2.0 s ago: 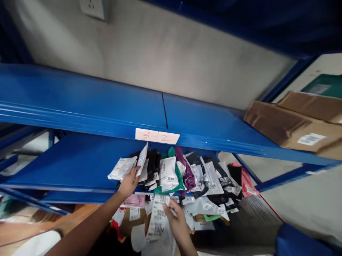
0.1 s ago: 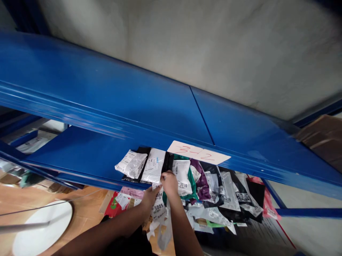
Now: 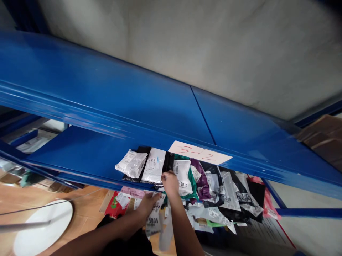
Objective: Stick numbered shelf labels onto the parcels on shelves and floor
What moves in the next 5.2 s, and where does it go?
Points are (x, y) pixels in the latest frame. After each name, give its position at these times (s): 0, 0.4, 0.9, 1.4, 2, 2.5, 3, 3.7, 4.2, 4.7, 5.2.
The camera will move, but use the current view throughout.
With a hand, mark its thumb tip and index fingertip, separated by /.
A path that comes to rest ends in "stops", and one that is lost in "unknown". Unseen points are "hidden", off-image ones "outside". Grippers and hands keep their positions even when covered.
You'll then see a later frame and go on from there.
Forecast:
strip of numbered labels: (155, 220) (147, 203) (150, 206) (149, 208) (146, 209) (128, 200) (131, 197) (135, 193) (129, 199) (116, 178) (118, 184)
puffy white parcel: (131, 164) (131, 164) (131, 164) (131, 164) (131, 164) (131, 164) (131, 164) (131, 164) (131, 164) (134, 156) (135, 162)
label 5003: hidden (152, 184) (153, 186) (154, 182) (158, 174) stops
label 5004: hidden (149, 196) (151, 199) (151, 195) (141, 191) (135, 188) (138, 180) (138, 172) (135, 174) hidden hidden
label 5005: (153, 221) (146, 209) (147, 211) (147, 207) (147, 200) (130, 197) (132, 194) (135, 191) (129, 176) (124, 163) (125, 170)
label 5001: hidden hidden hidden (146, 218) (144, 214) (124, 207) (129, 203) (133, 199) (125, 183) (118, 169) (122, 178)
label 5002: hidden hidden hidden hidden hidden hidden hidden hidden hidden (111, 174) (116, 186)
left hand: (163, 191)/(162, 197) (152, 181)/(153, 183) (150, 181)/(151, 188) (152, 180)/(149, 188) (153, 185)/(151, 191) (135, 180)/(132, 188) (137, 174)/(135, 180) (138, 173)/(137, 177) (134, 181)/(132, 187) (126, 157)/(123, 160) (124, 168)/(124, 171)
right hand: (163, 176)/(160, 176) (166, 177)/(172, 166) (157, 182)/(155, 182) (156, 180)/(154, 181) (159, 173)/(156, 174) (141, 177)/(138, 176) (138, 172)/(137, 169) (140, 171)/(137, 170) (139, 173)/(138, 173) (132, 163)/(139, 162) (139, 166)/(146, 164)

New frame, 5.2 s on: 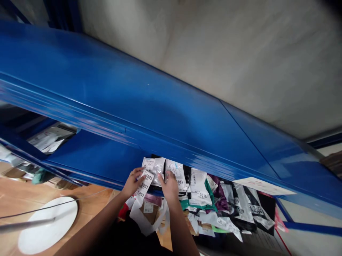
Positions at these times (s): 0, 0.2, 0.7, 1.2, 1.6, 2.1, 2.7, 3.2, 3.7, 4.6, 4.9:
strip of numbered labels: (142, 192) (143, 200) (141, 204) (146, 206) (134, 201) (133, 201) (138, 200) (146, 237) outside (160, 231) (148, 213)
pink parcel: (146, 197) (146, 197) (146, 197) (146, 197) (146, 197) (146, 197) (146, 197) (146, 197) (146, 197) (150, 187) (143, 186)
label 5005: (148, 177) (149, 183) (146, 186) (153, 176) (154, 176) stops
label 5001: (144, 186) (145, 194) (142, 197) (151, 186) (148, 187) (147, 189) (150, 186) (154, 214) (172, 253) (171, 218) (162, 207)
label 5002: (140, 194) (142, 203) (140, 208) (149, 197) (141, 194) (140, 194) (145, 193) (149, 228) outside (152, 210) (148, 200)
left hand: (147, 175)/(145, 178) (145, 182)/(141, 188) (146, 182)/(141, 189) (151, 186)/(149, 190) (143, 190)/(143, 189) (143, 191)/(143, 190) (148, 188)/(145, 189) (153, 209)/(150, 216) (170, 243)/outside (161, 199)/(160, 196) (147, 191)/(148, 193)
right hand: (160, 174)/(165, 171) (153, 182)/(153, 178) (151, 183)/(149, 186) (156, 174)/(154, 175) (156, 174)/(156, 175) (154, 176)/(162, 169) (162, 176)/(163, 173) (153, 212)/(153, 216) (177, 252)/(175, 252) (171, 217)/(172, 217) (164, 207)/(165, 208)

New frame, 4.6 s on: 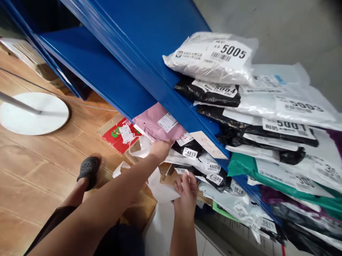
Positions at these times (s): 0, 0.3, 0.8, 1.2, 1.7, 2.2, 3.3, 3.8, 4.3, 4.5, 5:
strip of numbered labels: (154, 178) (146, 150) (149, 146) (153, 149) (151, 144) (153, 141) (158, 160) (154, 155) (155, 155) (154, 155) (149, 155)
pink parcel: (159, 124) (152, 115) (150, 112) (148, 114) (147, 110) (143, 104) (155, 117) stops
label 5001: (182, 173) (168, 154) (166, 148) (170, 148) (168, 147) (170, 145) (180, 148) stops
label 5002: (155, 148) (152, 136) (156, 140) (159, 144) (157, 139) (161, 136) (164, 148) (160, 146) (159, 143) (158, 144) (155, 145)
left hand: (170, 145)/(170, 141) (156, 122)/(155, 128) (162, 127)/(159, 133) (165, 130)/(163, 135) (164, 125)/(161, 131) (166, 121)/(163, 130) (160, 147)/(159, 151) (158, 142)/(158, 146) (157, 144)/(156, 140) (156, 143)/(156, 145) (153, 142)/(146, 149)
right hand: (184, 172)/(183, 173) (173, 156)/(171, 157) (170, 147)/(170, 147) (167, 148)/(176, 148) (173, 146)/(173, 149) (175, 142)/(173, 145) (166, 151)/(170, 151) (162, 146)/(162, 148) (165, 141)/(163, 144) (164, 141)/(162, 144) (156, 146)/(156, 148)

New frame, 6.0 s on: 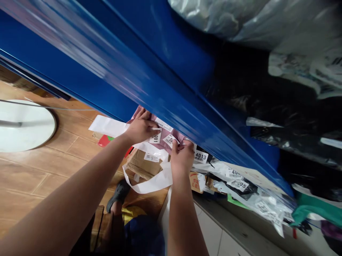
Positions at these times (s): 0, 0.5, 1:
strip of numbered labels: (150, 146) (163, 147) (176, 215)
pink parcel: (160, 129) (175, 140) (161, 149)
label 5002: (171, 141) (187, 143) (187, 161)
left hand: (160, 132)/(159, 131) (172, 130)/(171, 133) (174, 213)/(175, 199)
right hand: (176, 142)/(179, 143) (182, 147)/(186, 143) (195, 233)/(189, 192)

